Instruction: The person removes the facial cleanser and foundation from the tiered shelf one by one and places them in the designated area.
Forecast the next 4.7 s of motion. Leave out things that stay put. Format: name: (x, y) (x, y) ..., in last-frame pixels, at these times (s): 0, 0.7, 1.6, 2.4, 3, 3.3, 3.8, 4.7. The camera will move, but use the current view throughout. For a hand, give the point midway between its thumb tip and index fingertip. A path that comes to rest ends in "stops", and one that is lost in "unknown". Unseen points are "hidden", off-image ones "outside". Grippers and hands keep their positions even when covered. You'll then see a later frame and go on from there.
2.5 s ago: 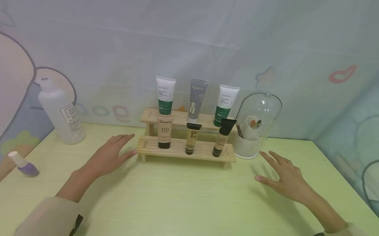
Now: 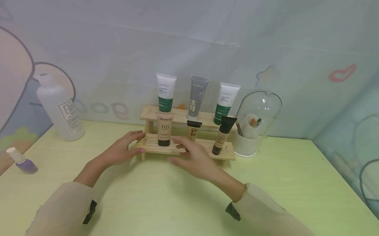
beige BB cream tube: (165, 130) (165, 130) (165, 130) (164, 133) (169, 145) (173, 154) (188, 168) (222, 176)
right hand: (170, 146) (168, 132) (166, 129) (166, 133) (171, 143) (176, 152) (189, 163) (221, 172)

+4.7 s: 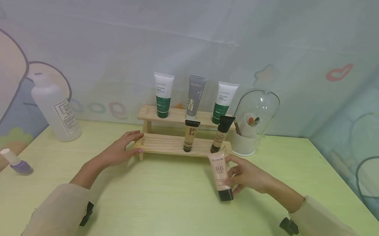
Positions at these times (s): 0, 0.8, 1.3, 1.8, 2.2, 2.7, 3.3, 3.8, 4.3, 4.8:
beige BB cream tube: (221, 176) (256, 173) (270, 164) (273, 158) (270, 156) stops
right hand: (220, 171) (251, 168) (266, 160) (269, 152) (266, 149) (266, 148) (267, 151) (268, 152) stops

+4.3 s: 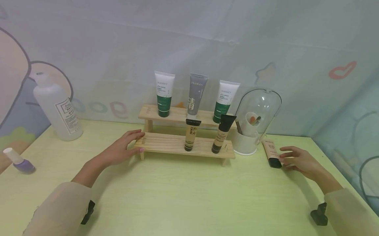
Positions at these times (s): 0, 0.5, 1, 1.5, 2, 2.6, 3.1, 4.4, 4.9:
right hand: (273, 151) (272, 151) (255, 153) (235, 155) (215, 155) (198, 147) (193, 141) (189, 136) (190, 137)

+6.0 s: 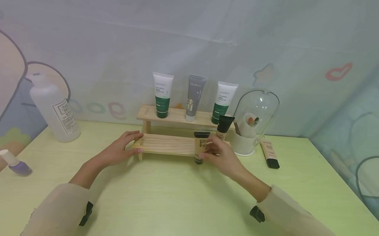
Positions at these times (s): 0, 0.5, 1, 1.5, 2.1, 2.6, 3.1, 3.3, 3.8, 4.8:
small yellow-beige and black foundation tube: (200, 148) (212, 156) (232, 159) (256, 159) (281, 155) (286, 156) (284, 159) (283, 159) (282, 160) (280, 157)
right hand: (200, 148) (210, 155) (229, 158) (249, 157) (275, 152) (280, 152) (277, 154) (277, 154) (275, 154) (275, 150)

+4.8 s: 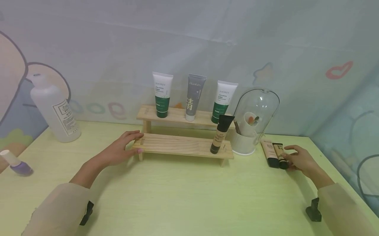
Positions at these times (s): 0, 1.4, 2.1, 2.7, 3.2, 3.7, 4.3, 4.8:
right hand: (276, 149) (276, 148) (248, 147) (226, 149) (219, 144) (217, 141) stops

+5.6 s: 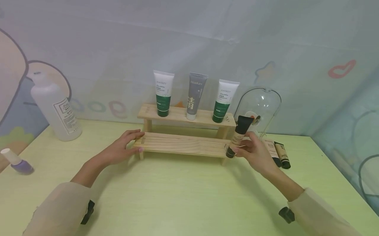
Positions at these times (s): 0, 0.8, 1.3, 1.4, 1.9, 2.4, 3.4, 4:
tall tan and black foundation tube: (237, 137) (276, 143) (290, 144) (291, 145) (299, 150) (298, 154) (292, 158) (291, 154)
right hand: (231, 141) (266, 147) (281, 148) (283, 148) (292, 152) (290, 155) (287, 155) (286, 152)

